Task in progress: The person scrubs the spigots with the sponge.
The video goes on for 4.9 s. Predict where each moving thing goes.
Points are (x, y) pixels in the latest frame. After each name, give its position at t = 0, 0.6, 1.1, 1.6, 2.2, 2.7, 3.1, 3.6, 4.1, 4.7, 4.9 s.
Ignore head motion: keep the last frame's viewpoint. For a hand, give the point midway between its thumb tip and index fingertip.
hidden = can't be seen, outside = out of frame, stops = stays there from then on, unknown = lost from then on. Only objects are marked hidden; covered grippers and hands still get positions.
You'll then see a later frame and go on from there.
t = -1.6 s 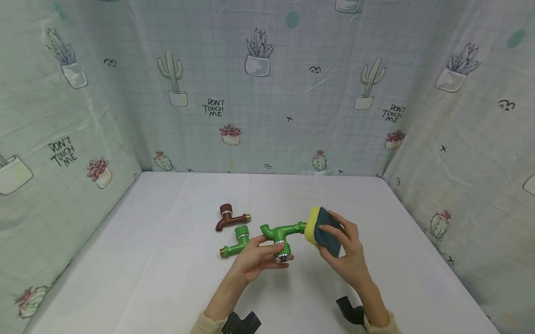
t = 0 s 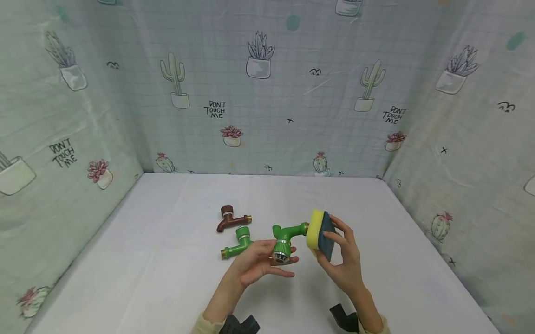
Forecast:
green spigot: (285, 237) (290, 251) (290, 253) (297, 258) (294, 253) (276, 235) (273, 230) (275, 224) (278, 229) stops
yellow and blue sponge: (322, 233) (319, 232) (314, 237) (324, 228) (320, 235) (331, 236) (339, 238) (337, 239) stops
left hand: (282, 243) (290, 264) (291, 260) (295, 268) (293, 261) (268, 241) (264, 219) (269, 211) (274, 215) (271, 208) (269, 204)
right hand: (318, 241) (311, 243) (308, 248) (321, 238) (317, 244) (328, 244) (336, 246) (334, 246) stops

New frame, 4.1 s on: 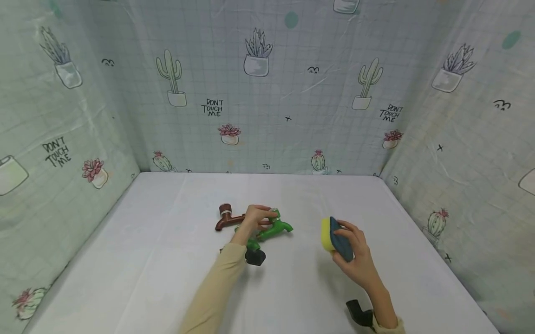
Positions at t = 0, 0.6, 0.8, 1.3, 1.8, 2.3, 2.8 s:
left hand: (272, 212) (269, 206) (268, 202) (255, 198) (239, 210) (232, 234) (228, 250)
right hand: (333, 243) (331, 246) (330, 245) (332, 241) (341, 239) (338, 234) (324, 235)

